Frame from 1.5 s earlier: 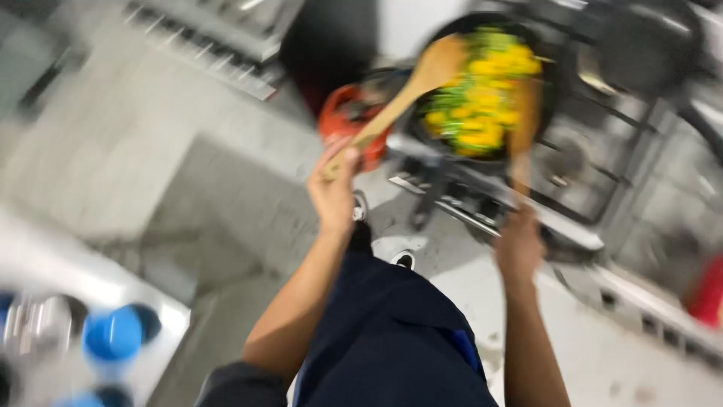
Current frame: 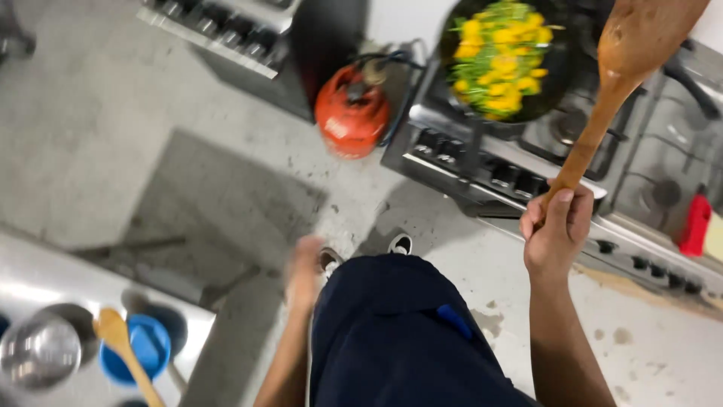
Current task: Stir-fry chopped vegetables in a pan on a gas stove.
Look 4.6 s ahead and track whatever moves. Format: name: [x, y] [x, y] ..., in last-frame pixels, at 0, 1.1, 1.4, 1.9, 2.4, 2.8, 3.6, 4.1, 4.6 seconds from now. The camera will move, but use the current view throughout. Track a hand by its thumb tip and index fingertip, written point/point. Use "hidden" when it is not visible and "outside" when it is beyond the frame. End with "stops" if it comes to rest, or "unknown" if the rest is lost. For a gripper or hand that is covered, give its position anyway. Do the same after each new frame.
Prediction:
black wok with chopped vegetables: [503, 59] outside [540, 7] [521, 16] [523, 16] [511, 26] [496, 50] [482, 42] [472, 42]
dark brown wooden spatula: [610, 96] [667, 130] [672, 117] [684, 133] [672, 126] [680, 132] [672, 144] [665, 138] [656, 134]
left hand: [305, 247]/[318, 242] [441, 124]/[443, 143] [442, 139]/[445, 158] [434, 134]/[434, 154] [448, 122]/[444, 146] [434, 135]/[431, 157] [436, 137]/[433, 158] [435, 125]/[435, 144] [431, 127]/[433, 143]
right hand: [571, 192]/[554, 186] [604, 209]/[587, 208] [604, 205]/[588, 201] [604, 217]/[591, 221] [608, 208]/[592, 206] [608, 214]/[591, 210] [603, 221]/[589, 217] [603, 210]/[586, 206] [601, 210]/[592, 211]

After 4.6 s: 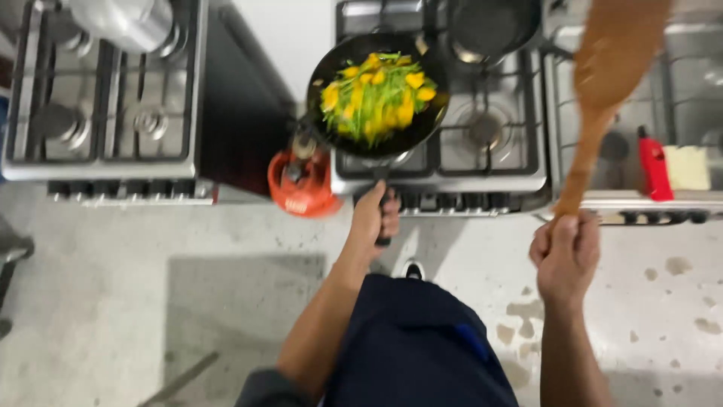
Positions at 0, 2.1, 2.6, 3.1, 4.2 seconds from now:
black wok with chopped vegetables: [378, 97] [464, 150] stops
light wooden spoon: hidden outside outside hidden [341, 157]
dark brown wooden spatula: [595, 115] hidden hidden [510, 101] [532, 169]
left hand: [382, 182]/[390, 195] outside outside unknown

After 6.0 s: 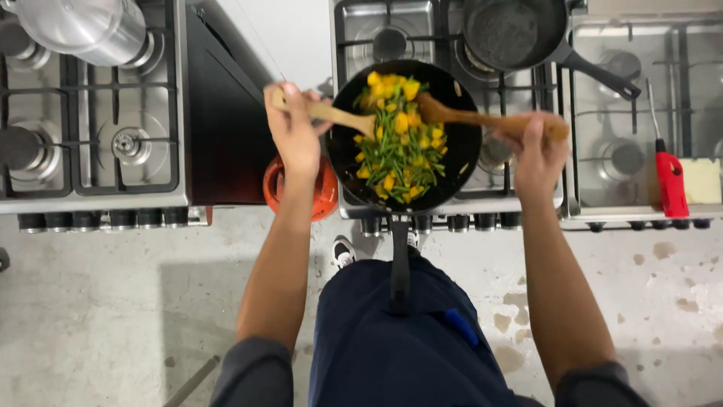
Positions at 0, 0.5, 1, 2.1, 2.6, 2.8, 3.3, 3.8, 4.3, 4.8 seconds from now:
light wooden spoon: [325, 112] [305, 83] [318, 88] [329, 153] [307, 137] [310, 118] [298, 108] [320, 120] [329, 140] [327, 160]
dark brown wooden spatula: [489, 120] [510, 107] [478, 117] [505, 169] [507, 145] [504, 125] [512, 120] [503, 127] [495, 157] [522, 146]
left hand: [288, 88]/[292, 86] [278, 65]/[282, 66] [289, 74]/[294, 70] [303, 126]/[306, 125] [272, 124]/[275, 120] [276, 97]/[280, 94] [268, 90]/[272, 85] [282, 94]/[288, 89] [293, 120]/[297, 119] [310, 136]/[311, 134]
right hand: [540, 120]/[527, 118] [535, 118]/[538, 116] [510, 132]/[511, 125] [554, 158]/[540, 162] [548, 150]/[545, 146] [543, 121]/[536, 120] [548, 124]/[542, 121] [544, 118]/[539, 117] [543, 151]/[532, 154] [547, 137]/[549, 140]

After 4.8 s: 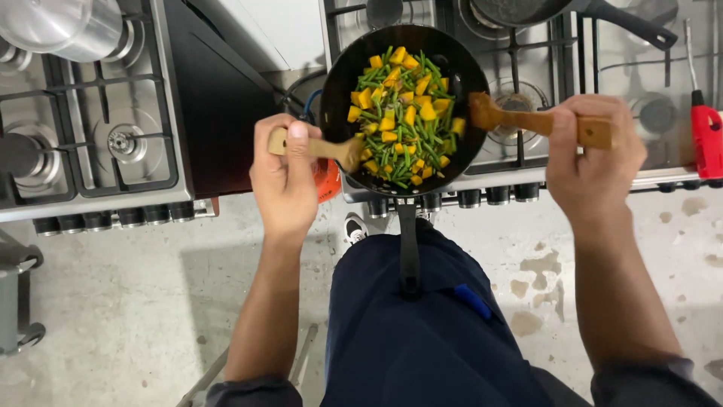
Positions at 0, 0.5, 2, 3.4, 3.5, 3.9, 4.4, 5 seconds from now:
light wooden spoon: [320, 148] [330, 141] [302, 128] [331, 130] [325, 130] [291, 123] [312, 126] [311, 89]
dark brown wooden spatula: [537, 122] [501, 162] [529, 125] [518, 151] [525, 146] [529, 105] [503, 135] [489, 75]
left hand: [294, 127]/[297, 124] [298, 134]/[300, 129] [270, 99]/[273, 97] [291, 112]/[294, 106] [288, 119]/[291, 111] [258, 109]/[259, 105] [262, 107]/[270, 102] [268, 70]/[276, 69]
right hand: [567, 111]/[568, 114] [554, 161]/[545, 157] [572, 110]/[568, 114] [575, 156]/[565, 151] [581, 157]/[572, 149] [572, 107]/[563, 110] [551, 132]/[546, 127] [542, 65]/[535, 60]

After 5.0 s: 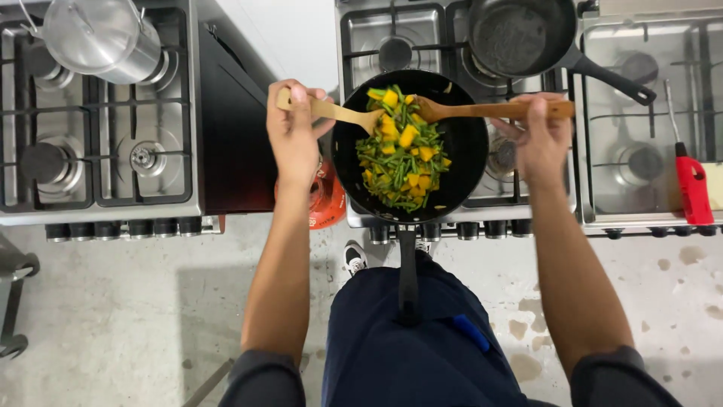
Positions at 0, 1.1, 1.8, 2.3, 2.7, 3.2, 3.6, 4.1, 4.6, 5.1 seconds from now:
light wooden spoon: [331, 111] [307, 147] [338, 129] [320, 147] [342, 148] [347, 137] [327, 112] [337, 134] [343, 104] [315, 146]
dark brown wooden spatula: [493, 110] [443, 165] [511, 160] [524, 132] [520, 181] [491, 170] [531, 114] [504, 161] [471, 102] [549, 133]
left hand: [295, 91]/[301, 91] [260, 138]/[267, 136] [299, 104]/[302, 105] [301, 121]/[303, 121] [317, 125]/[318, 126] [317, 137]/[318, 132] [306, 92]/[309, 90] [302, 118]/[305, 115] [318, 83]/[321, 83] [282, 137]/[284, 133]
right hand: [541, 103]/[535, 98] [456, 190]/[453, 187] [564, 153]/[555, 155] [539, 112]/[547, 117] [573, 173]/[567, 175] [532, 189]/[530, 182] [570, 105]/[564, 110] [539, 172]/[534, 167] [517, 100]/[508, 98] [583, 125]/[583, 127]

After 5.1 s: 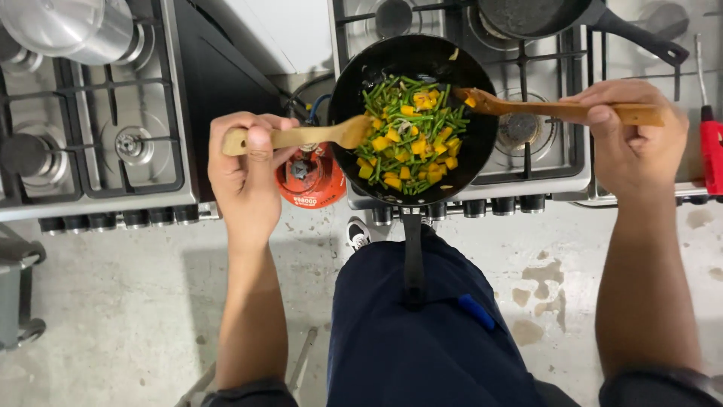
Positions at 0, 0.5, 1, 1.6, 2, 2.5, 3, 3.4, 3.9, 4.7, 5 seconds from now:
light wooden spoon: [300, 136] [328, 122] [330, 138] [343, 140] [306, 87] [329, 108] [324, 98] [330, 102] [332, 156] [359, 144] [345, 144]
dark brown wooden spatula: [556, 110] [531, 127] [516, 148] [512, 156] [510, 71] [501, 86] [548, 93] [528, 124] [500, 154] [484, 160] [476, 175]
left hand: [263, 128]/[266, 123] [301, 98]/[303, 99] [299, 117]/[303, 114] [316, 128]/[319, 123] [281, 64]/[285, 62] [319, 90]/[323, 89] [306, 73]/[308, 70] [306, 78]/[308, 74] [287, 181]/[283, 166] [319, 159]/[314, 148] [302, 158]/[299, 145]
right hand: [594, 100]/[594, 102] [592, 113]/[580, 120] [566, 144]/[561, 142] [564, 149]/[553, 150] [541, 71]/[540, 70] [514, 101]/[512, 100] [575, 92]/[573, 91] [583, 108]/[576, 109] [541, 167]/[537, 168] [511, 177]/[514, 180] [501, 203]/[506, 201]

